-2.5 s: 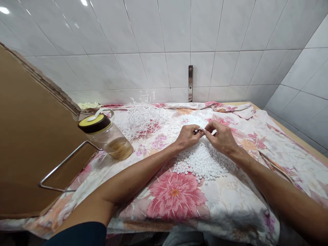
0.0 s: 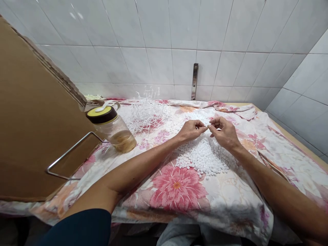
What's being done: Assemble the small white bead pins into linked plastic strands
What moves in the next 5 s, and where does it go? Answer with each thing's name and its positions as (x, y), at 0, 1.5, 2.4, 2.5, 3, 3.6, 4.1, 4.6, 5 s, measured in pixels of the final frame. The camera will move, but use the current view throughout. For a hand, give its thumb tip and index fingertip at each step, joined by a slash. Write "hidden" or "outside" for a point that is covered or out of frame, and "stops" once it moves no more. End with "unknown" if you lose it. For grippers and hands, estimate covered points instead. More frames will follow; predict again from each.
left hand: (208, 128)/(204, 130) (208, 124)/(206, 126) (209, 124)/(206, 127) (210, 124)/(206, 128) (211, 125)/(204, 130) (204, 122)/(202, 125) (207, 129)/(208, 130) (205, 129)/(207, 131) (200, 118)/(198, 121)
right hand: (207, 126)/(211, 124) (204, 126)/(211, 123) (206, 125)/(211, 124) (206, 125)/(211, 124) (207, 127)/(212, 124) (203, 134)/(204, 135) (209, 127)/(210, 127) (210, 131)/(211, 130) (206, 132)/(208, 132)

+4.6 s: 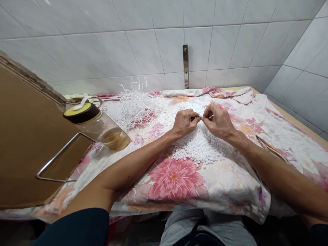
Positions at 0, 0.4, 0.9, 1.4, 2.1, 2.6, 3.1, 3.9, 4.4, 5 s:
left hand: (200, 118)/(202, 120) (193, 107)/(192, 110) (204, 113)/(199, 119) (205, 113)/(198, 119) (203, 112)/(199, 116) (192, 107)/(188, 112) (197, 114)/(198, 115) (200, 120)/(202, 119) (199, 122)/(201, 123) (194, 105)/(194, 110)
right hand: (204, 119)/(205, 118) (200, 120)/(202, 121) (200, 117)/(204, 114) (206, 115)/(205, 114) (204, 117)/(206, 115) (204, 120)/(205, 120) (210, 114)/(207, 115) (203, 117)/(203, 118) (203, 120)/(205, 120) (203, 123)/(202, 123)

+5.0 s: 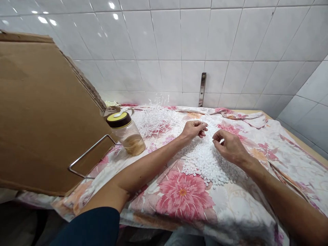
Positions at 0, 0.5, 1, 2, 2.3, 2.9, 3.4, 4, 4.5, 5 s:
white plastic bead strand: hidden (210, 134) (215, 134) (213, 134) (216, 134) (216, 134) (217, 133) (216, 137) (216, 134) (215, 135)
left hand: (209, 124)/(207, 127) (216, 125)/(214, 130) (214, 133)/(214, 134) (215, 132)/(213, 134) (214, 139)/(216, 133) (216, 136)/(217, 131) (210, 134)/(215, 131) (214, 135)/(215, 136) (211, 134)/(214, 133) (219, 129)/(215, 135)
right hand: (216, 141)/(215, 141) (214, 137)/(214, 138) (217, 131)/(220, 134) (221, 127)/(222, 129) (224, 126)/(225, 127) (217, 132)/(218, 133) (219, 132)/(221, 134) (219, 130)/(222, 134) (220, 129)/(221, 134) (216, 132)/(218, 134)

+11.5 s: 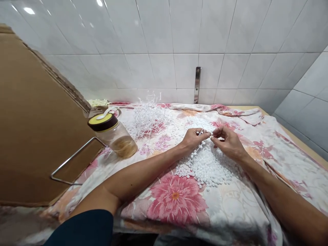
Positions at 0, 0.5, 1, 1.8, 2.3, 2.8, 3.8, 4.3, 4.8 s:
right hand: (210, 138)/(215, 134) (213, 134)/(216, 133) (212, 136)/(215, 135) (210, 139)/(214, 135) (210, 137)/(216, 134) (213, 134)/(216, 133) (212, 135)/(214, 136) (215, 132)/(215, 136) (215, 131)/(216, 136)

